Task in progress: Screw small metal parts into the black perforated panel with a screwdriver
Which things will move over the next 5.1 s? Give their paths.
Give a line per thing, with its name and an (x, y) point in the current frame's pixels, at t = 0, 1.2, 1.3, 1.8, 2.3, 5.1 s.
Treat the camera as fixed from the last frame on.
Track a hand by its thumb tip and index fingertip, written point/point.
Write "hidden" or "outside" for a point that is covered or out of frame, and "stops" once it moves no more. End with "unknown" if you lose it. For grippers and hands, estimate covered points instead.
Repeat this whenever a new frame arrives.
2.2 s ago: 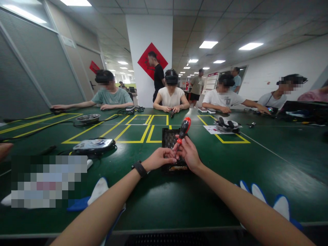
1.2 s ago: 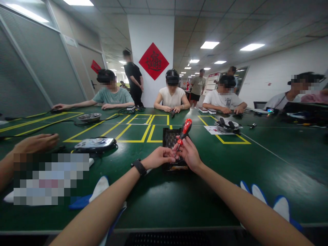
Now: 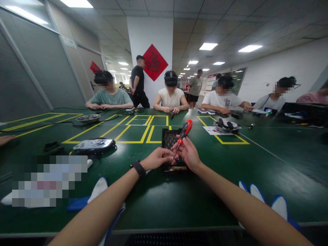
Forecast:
red and black screwdriver: (181, 138) (197, 130) (198, 132) (196, 143) hidden (193, 142)
left hand: (174, 159)/(177, 160) (173, 152)/(174, 152) (170, 150)/(171, 148) (163, 150)/(166, 144) (160, 150)/(163, 143) (181, 142)/(183, 149)
right hand: (185, 139)/(179, 137) (196, 128)/(192, 130) (196, 130)/(195, 134) (195, 146)/(199, 149) (177, 147)/(177, 147) unknown

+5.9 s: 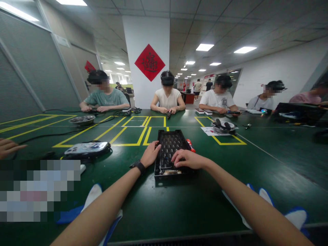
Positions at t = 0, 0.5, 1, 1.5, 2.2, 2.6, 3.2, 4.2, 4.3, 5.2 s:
left hand: (160, 145)/(160, 142) (160, 145)/(160, 142) (160, 145)/(160, 142) (160, 145)/(160, 142) (160, 145)/(160, 142) (160, 147)/(159, 142) (160, 147)/(159, 142) (175, 152)/(175, 151) (176, 153)/(176, 151) (174, 152)/(174, 147)
right hand: (177, 167)/(176, 168) (176, 167)/(176, 168) (176, 167)/(174, 167) (179, 169)/(174, 167) (179, 170)/(174, 167) (179, 171)/(173, 167) (179, 170)/(174, 167) (176, 155)/(177, 153) (176, 155)/(179, 152) (176, 158)/(175, 156)

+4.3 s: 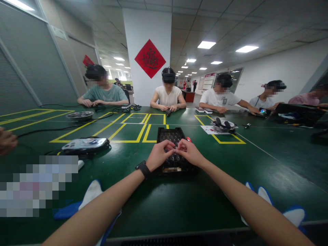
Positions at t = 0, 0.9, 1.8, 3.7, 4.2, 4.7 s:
red and black screwdriver: (189, 140) (189, 140) (189, 140) (194, 134) (192, 135) (196, 135)
left hand: (175, 150)/(175, 148) (174, 149)/(174, 144) (174, 149)/(175, 161) unknown
right hand: (176, 152)/(178, 149) (175, 155)/(174, 153) (178, 167)/(175, 164) (190, 137)/(185, 136) (188, 138)/(183, 137) (188, 138)/(183, 137)

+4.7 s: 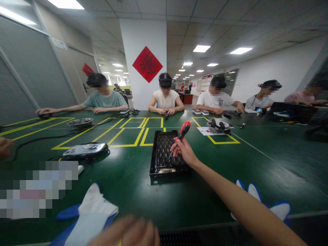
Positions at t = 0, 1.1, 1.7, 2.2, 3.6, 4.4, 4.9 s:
red and black screwdriver: (179, 138) (175, 135) (175, 135) (173, 134) (174, 136) (175, 136) (178, 137)
left hand: (127, 234)/(140, 217) (176, 155)/(177, 156) (175, 159)/(173, 158) stops

